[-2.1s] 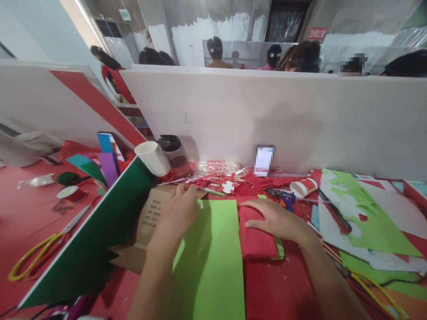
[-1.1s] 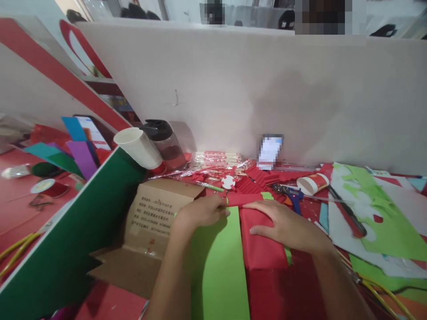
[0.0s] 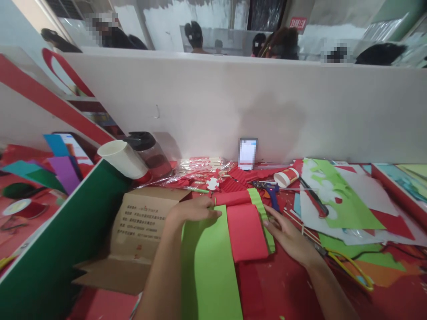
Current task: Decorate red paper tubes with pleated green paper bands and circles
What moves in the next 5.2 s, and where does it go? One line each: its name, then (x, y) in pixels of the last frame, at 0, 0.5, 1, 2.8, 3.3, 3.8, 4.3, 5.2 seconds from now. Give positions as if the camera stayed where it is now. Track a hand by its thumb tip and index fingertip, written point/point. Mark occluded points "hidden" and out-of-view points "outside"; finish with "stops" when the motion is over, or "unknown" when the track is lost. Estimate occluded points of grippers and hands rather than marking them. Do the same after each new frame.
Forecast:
light green paper sheet: (209, 265) (219, 262) (217, 254) (217, 269) (210, 275) (212, 271) (213, 268) (225, 269)
red paper-wrapped box: (246, 232) (246, 232) (246, 232) (239, 212) (233, 208) (236, 213) (240, 218) (259, 237)
stack of red paper tubes with green pleated bands: (243, 222) (252, 221) (252, 220) (247, 216) (240, 212) (241, 216) (243, 220) (257, 231)
left hand: (221, 214)/(207, 215) (230, 214)/(215, 213) (231, 214)/(215, 213) (221, 205)/(215, 200) (215, 202)/(208, 197) unknown
right hand: (265, 220)/(262, 204) (273, 220)/(266, 205) (274, 220)/(265, 206) (277, 217)/(268, 203) (264, 211)/(259, 212) (272, 223)/(263, 222) (273, 221)/(262, 216) (307, 233)/(306, 241)

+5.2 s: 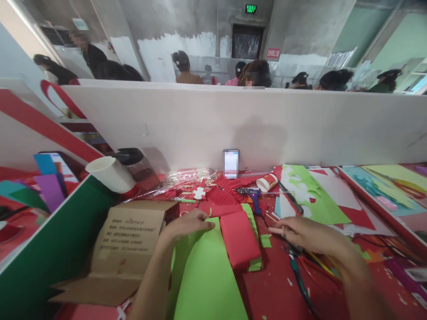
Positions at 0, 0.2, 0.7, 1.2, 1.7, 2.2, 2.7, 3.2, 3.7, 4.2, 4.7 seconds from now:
light green paper sheet: (207, 273) (207, 274) (207, 272) (204, 271) (195, 278) (196, 277) (196, 274) (195, 274) (196, 278) (197, 275) (197, 269)
pale pink pen: (279, 231) (267, 201) (238, 172) (241, 173) (223, 183) (220, 186) (209, 187) (246, 200) (246, 226) (268, 216) (261, 233)
left hand: (215, 225)/(201, 226) (215, 227)/(201, 228) (215, 228)/(203, 230) (216, 229)/(204, 231) (215, 235)/(198, 229) (214, 233)/(200, 230) (214, 233)/(201, 234) (212, 229)/(202, 236) (215, 228)/(201, 235) (216, 225)/(202, 231) (216, 224)/(205, 233)
right hand: (280, 231)/(281, 239) (264, 204)/(261, 204) (236, 173)/(230, 165) (237, 174)/(232, 171) (222, 186)/(218, 187) (218, 187)/(219, 195) (204, 184)/(203, 194) (242, 203)/(238, 205) (246, 271)/(240, 234) (257, 242)/(262, 219) (250, 250)/(257, 233)

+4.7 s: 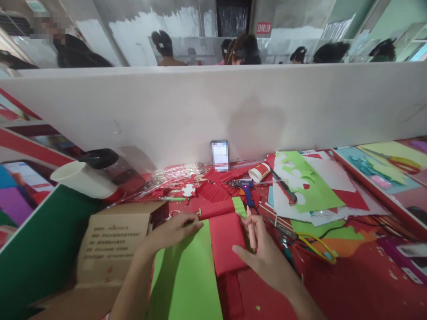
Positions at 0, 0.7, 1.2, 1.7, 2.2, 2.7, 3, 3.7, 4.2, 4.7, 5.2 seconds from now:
light green paper sheet: (185, 272) (185, 279) (186, 280) (185, 284) (185, 289) stops
pale pink pen: (251, 228) (259, 249) (261, 242) (248, 238) (249, 221) (205, 211) (205, 214) (204, 216) stops
left hand: (204, 223)/(194, 232) (205, 224)/(193, 232) (206, 223)/(193, 232) (204, 225)/(193, 234) (204, 227)/(193, 235) (197, 232)/(189, 237) (199, 231)/(187, 238) stops
right hand: (239, 248)/(246, 228) (248, 265)/(251, 248) (255, 269)/(256, 247) (243, 275)/(239, 242) (235, 238)/(234, 226) (200, 214)/(198, 223) (202, 217)/(202, 223) (201, 218)/(202, 224) stops

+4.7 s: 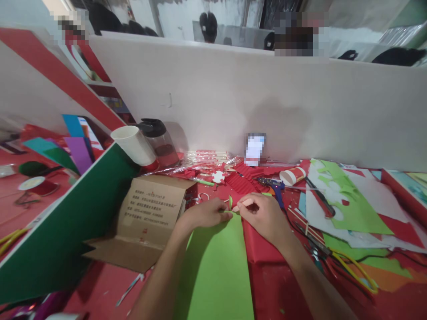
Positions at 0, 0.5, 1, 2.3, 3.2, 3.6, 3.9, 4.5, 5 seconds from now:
light green paper sheet: (216, 268) (216, 267) (214, 265) (218, 268) (204, 289) (247, 307) (285, 264) (307, 264) (321, 256)
red paper-wrapped box: (262, 242) (262, 242) (262, 242) (256, 225) (242, 226) (246, 232) (251, 238) (239, 224) (218, 218)
stack of red paper tubes with green pleated bands: hidden hidden hidden (251, 218) (239, 224) (241, 237) (242, 252) (233, 229) (214, 223)
pale pink pen: (244, 205) (242, 207) (256, 194) (282, 221) (273, 223) (303, 257) (340, 224) (269, 213) (272, 226)
left hand: (233, 216)/(221, 221) (233, 216)/(221, 221) (234, 215)/(222, 220) (227, 216)/(219, 218) (204, 236)/(204, 223) (264, 227)/(246, 227) unknown
right hand: (240, 206)/(239, 213) (241, 206)/(238, 213) (254, 197)/(247, 191) (268, 254)/(273, 213) (259, 258)/(262, 217) (301, 315)/(289, 262) (343, 251)/(327, 233) (292, 224)/(290, 232) (285, 228)/(286, 238)

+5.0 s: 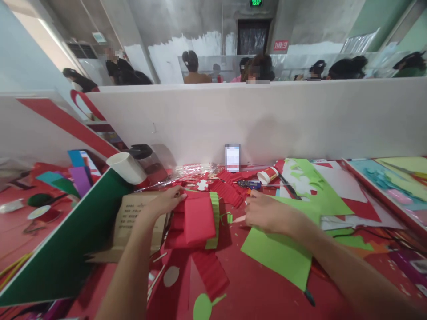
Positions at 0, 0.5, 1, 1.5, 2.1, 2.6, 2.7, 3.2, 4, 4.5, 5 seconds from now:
light green paper sheet: (282, 238) (277, 247) (273, 245) (252, 219) (248, 218) stops
pale pink pen: (241, 219) (238, 228) (237, 217) (256, 232) (254, 240) (255, 251) (255, 252) (255, 250) (255, 248) (254, 247) (254, 244)
left hand: (189, 195)/(185, 195) (216, 245)/(218, 248) (233, 264)/(241, 264) (236, 254)/(238, 255) (218, 269)/(234, 256) (218, 272)/(232, 262) (218, 270)/(232, 261) (216, 273)/(231, 261) (215, 277)/(232, 261) stops
right hand: (251, 218)/(253, 227) (247, 230)/(229, 232) (249, 234)/(236, 229) (266, 222)/(259, 233) (246, 241)/(242, 240) (247, 254)/(249, 260) (247, 254)/(249, 261) (249, 254)/(250, 257) (248, 252)/(249, 257) (247, 250)/(246, 254) (246, 247)/(245, 252)

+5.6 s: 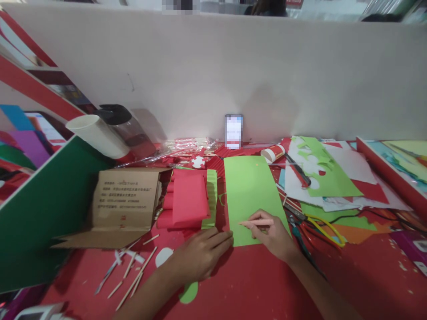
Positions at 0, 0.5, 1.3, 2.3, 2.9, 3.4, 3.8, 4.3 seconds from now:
left hand: (212, 258)/(233, 243) (215, 259)/(233, 245) (215, 259)/(232, 248) (218, 261)/(232, 251) (217, 261)/(232, 252) (217, 260)/(233, 252) (212, 259)/(232, 245) (215, 260)/(231, 250)
right hand: (248, 225)/(245, 227) (248, 221)/(247, 224) (246, 223)/(251, 227) (246, 217)/(244, 220) (245, 219)/(245, 223) (244, 221)/(246, 226) (246, 220)/(248, 225) (243, 217)/(246, 223)

